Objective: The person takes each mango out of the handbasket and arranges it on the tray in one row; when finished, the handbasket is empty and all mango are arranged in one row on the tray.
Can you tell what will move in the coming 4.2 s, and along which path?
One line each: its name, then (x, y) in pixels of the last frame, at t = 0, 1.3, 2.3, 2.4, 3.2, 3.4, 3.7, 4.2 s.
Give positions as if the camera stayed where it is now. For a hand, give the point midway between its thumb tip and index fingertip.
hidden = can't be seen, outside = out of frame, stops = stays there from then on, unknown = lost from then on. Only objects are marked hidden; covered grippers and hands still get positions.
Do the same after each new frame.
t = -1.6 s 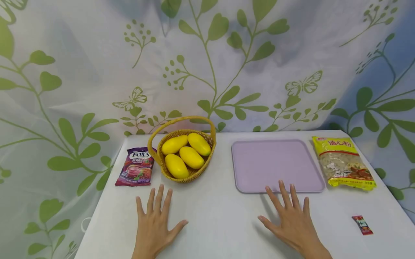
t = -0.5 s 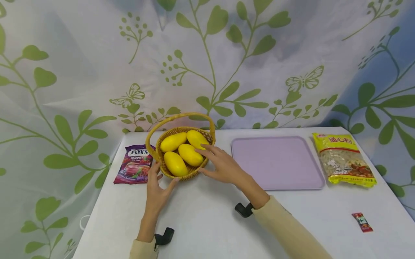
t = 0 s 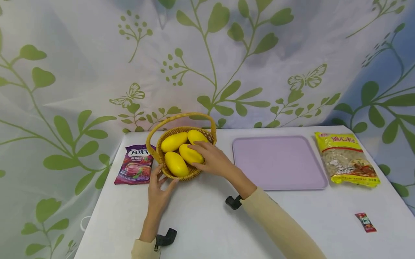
yellow mango: (191, 154) (189, 153) (189, 152) (190, 152) (217, 148) (228, 148) (243, 148) (245, 150)
right hand: (192, 156) (188, 157) (191, 153) (191, 152) (220, 150) (232, 150) (247, 148) (250, 150)

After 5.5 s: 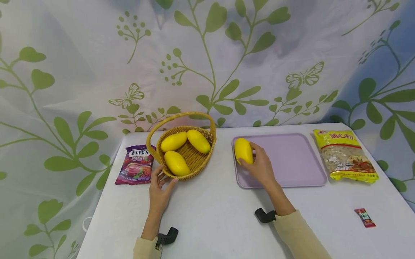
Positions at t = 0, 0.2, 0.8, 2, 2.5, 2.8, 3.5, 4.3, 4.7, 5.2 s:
yellow mango: (176, 163) (176, 163) (176, 163) (176, 163) (176, 162) (175, 162) (175, 162) (176, 161) (179, 157) (190, 150)
right hand: (248, 152) (249, 152) (252, 150) (187, 161) (177, 164) (175, 165) (174, 165) (175, 163) (177, 160) (189, 155)

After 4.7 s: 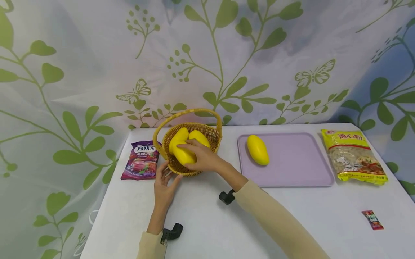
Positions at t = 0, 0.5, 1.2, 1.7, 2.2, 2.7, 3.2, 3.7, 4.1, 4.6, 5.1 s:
yellow mango: (185, 154) (196, 148) (231, 144) (263, 140) (277, 143) (275, 149) stops
right hand: (183, 157) (195, 152) (232, 148) (264, 142) (278, 144) (276, 150) (273, 150) (275, 150) (270, 142) (238, 142) (209, 150)

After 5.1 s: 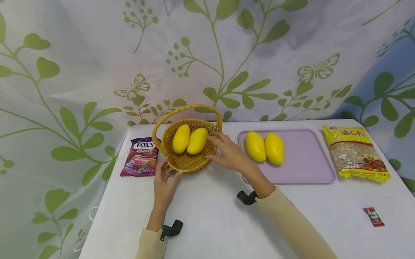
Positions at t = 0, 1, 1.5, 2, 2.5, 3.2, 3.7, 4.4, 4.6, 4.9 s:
yellow mango: (197, 141) (194, 141) (193, 141) (193, 142) (193, 140) (197, 136) (205, 134) (248, 132) (265, 129) (287, 132)
right hand: (209, 147) (191, 146) (192, 145) (192, 145) (192, 144) (196, 139) (203, 139) (247, 137) (266, 134) (287, 134)

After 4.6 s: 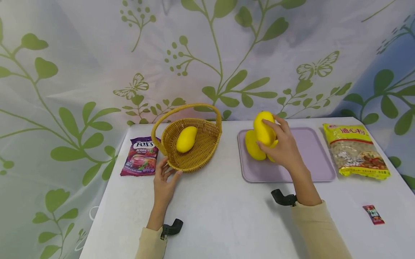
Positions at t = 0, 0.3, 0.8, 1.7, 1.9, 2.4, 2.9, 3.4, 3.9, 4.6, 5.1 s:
yellow mango: (265, 128) (286, 131) (293, 141) (290, 146) stops
right hand: (265, 132) (286, 133) (293, 142) (289, 147) (288, 147) (290, 147) (277, 136) (220, 144) (195, 151) (182, 148) (179, 152)

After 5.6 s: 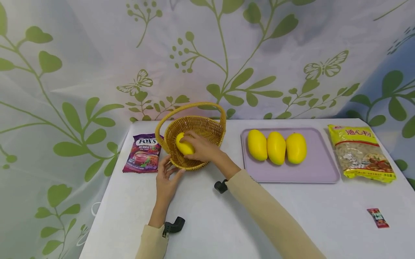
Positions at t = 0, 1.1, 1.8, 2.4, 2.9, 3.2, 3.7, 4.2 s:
yellow mango: (185, 145) (193, 136) (217, 133) (276, 128) (320, 137) (321, 142) (318, 146) (317, 146)
right hand: (184, 150) (193, 141) (218, 140) (278, 133) (320, 138) (321, 143) (318, 147) (317, 147)

